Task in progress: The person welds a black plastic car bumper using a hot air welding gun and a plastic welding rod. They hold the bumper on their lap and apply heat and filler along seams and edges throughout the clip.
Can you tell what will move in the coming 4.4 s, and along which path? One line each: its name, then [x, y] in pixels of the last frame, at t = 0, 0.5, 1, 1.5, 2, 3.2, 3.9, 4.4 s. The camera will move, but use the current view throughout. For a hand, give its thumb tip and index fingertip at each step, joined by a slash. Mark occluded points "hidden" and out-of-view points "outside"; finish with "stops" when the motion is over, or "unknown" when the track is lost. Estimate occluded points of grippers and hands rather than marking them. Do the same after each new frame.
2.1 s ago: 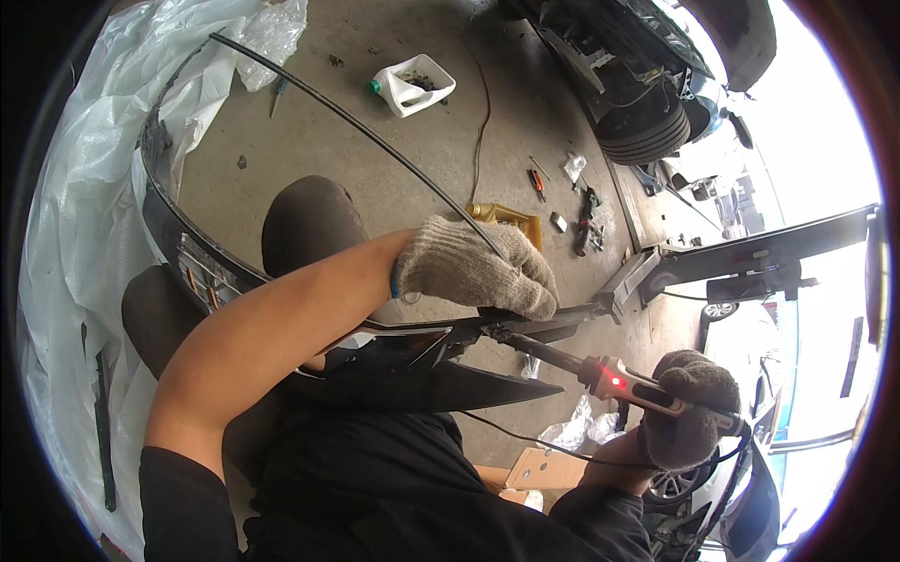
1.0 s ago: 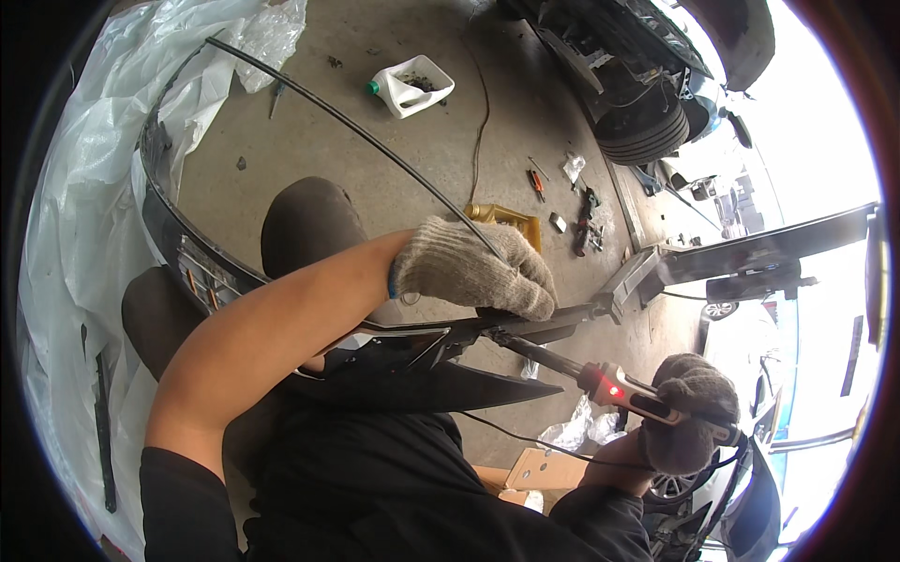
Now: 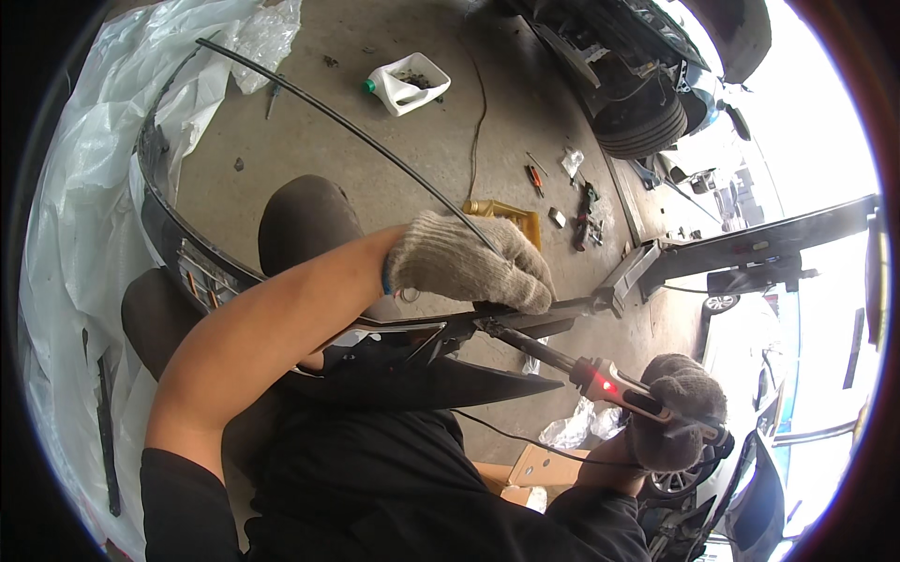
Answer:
plastic welding gun with red light: [600, 382] [601, 382] [605, 372] [608, 367] [614, 357] [619, 357] [602, 375] [604, 379]
right hand: [671, 422]/[661, 385] [676, 431]/[669, 382] [694, 417]/[677, 368] [709, 398]/[688, 353] [710, 356]/[684, 355] [710, 364]/[688, 346] [692, 416]/[679, 365] [677, 419]/[680, 380]

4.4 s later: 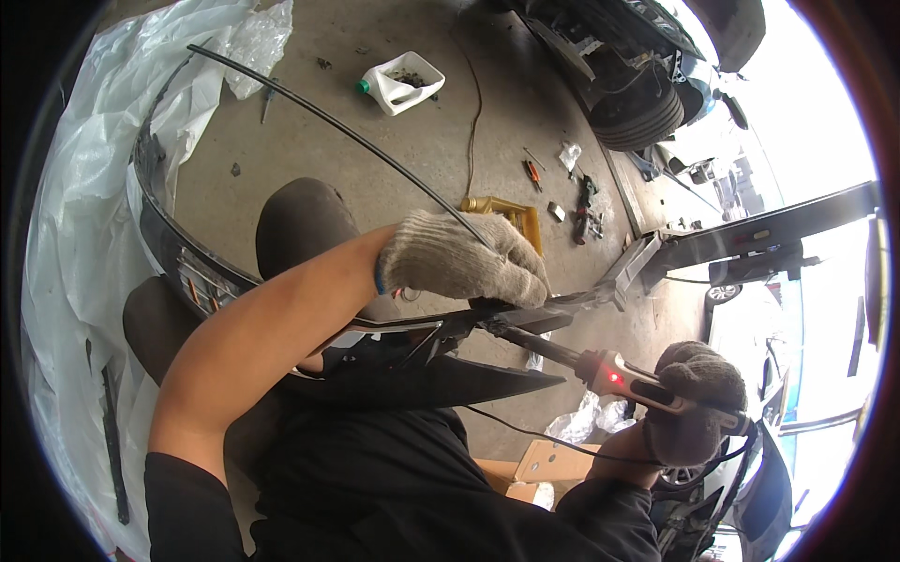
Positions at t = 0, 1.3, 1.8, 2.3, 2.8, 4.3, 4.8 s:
black plastic car bumper: [388, 357] [392, 357] [391, 358] [388, 359] [408, 372] [35, 295] hidden
plastic welding gun with red light: [607, 375] [608, 404] [594, 420] [705, 340] [557, 283] [338, 47] [183, 72]
black plastic welding rod: [347, 131] [345, 141] [346, 146] [322, 142] [235, 405] hidden hidden
left hand: [536, 299]/[538, 299] [534, 298]/[529, 293] [526, 298]/[523, 294] [525, 277]/[525, 281] [412, 320]/[417, 293] unknown
right hand: [682, 416]/[685, 375] [641, 459]/[662, 420] [620, 486]/[628, 451] [707, 382]/[716, 368] [567, 321]/[567, 299] [385, 86]/[383, 29] [204, 105]/[229, 30]

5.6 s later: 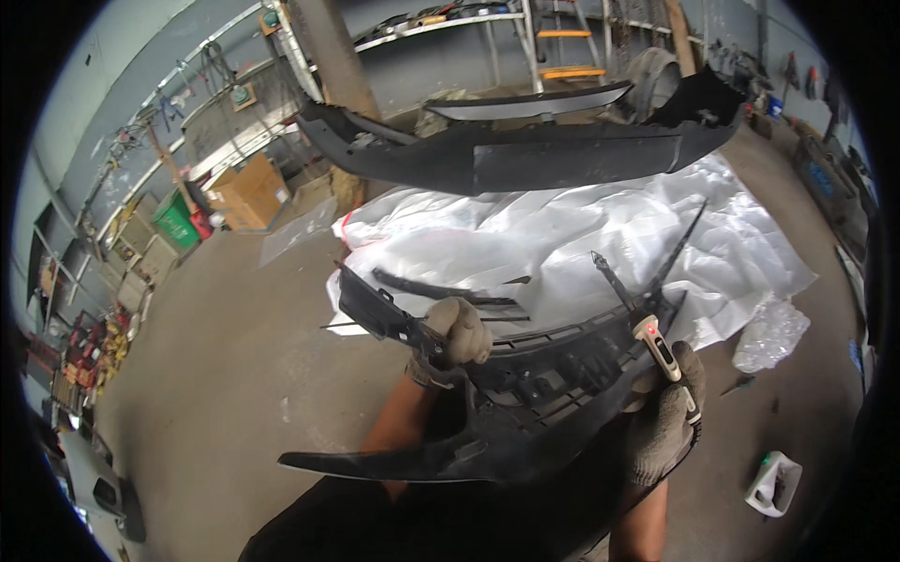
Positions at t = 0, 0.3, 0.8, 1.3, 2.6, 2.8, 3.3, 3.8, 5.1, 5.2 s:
black plastic car bumper: [548, 386] [518, 369] [492, 353] [496, 320] [482, 318] [483, 321] [482, 326] [487, 367] [506, 368] [511, 368]
plastic welding gun with red light: [652, 339] [601, 315] [582, 300] [547, 327] [498, 379] [498, 378] [497, 378] [518, 367] [532, 283] [532, 282]
black plastic welding rod: [422, 322] [472, 317] [420, 280] [351, 230] [368, 248] [365, 250] [364, 250] [313, 347] [324, 344] [438, 324]
left hand: [441, 306]/[469, 329] [430, 314]/[452, 332] [344, 295]/[366, 287] [292, 292]/[342, 242] [316, 282]/[350, 255] [313, 283]/[348, 255] [312, 280]/[351, 250] [347, 303]/[370, 297] [431, 334]/[445, 313] [444, 323]/[459, 319]
right hand: [679, 393]/[680, 345] [632, 360]/[626, 319] [598, 347]/[605, 308] [531, 388]/[540, 355] [467, 444]/[480, 402] [470, 442]/[482, 400] [471, 443]/[485, 397] [494, 430]/[507, 393] [526, 316]/[527, 293] [522, 312]/[526, 289]

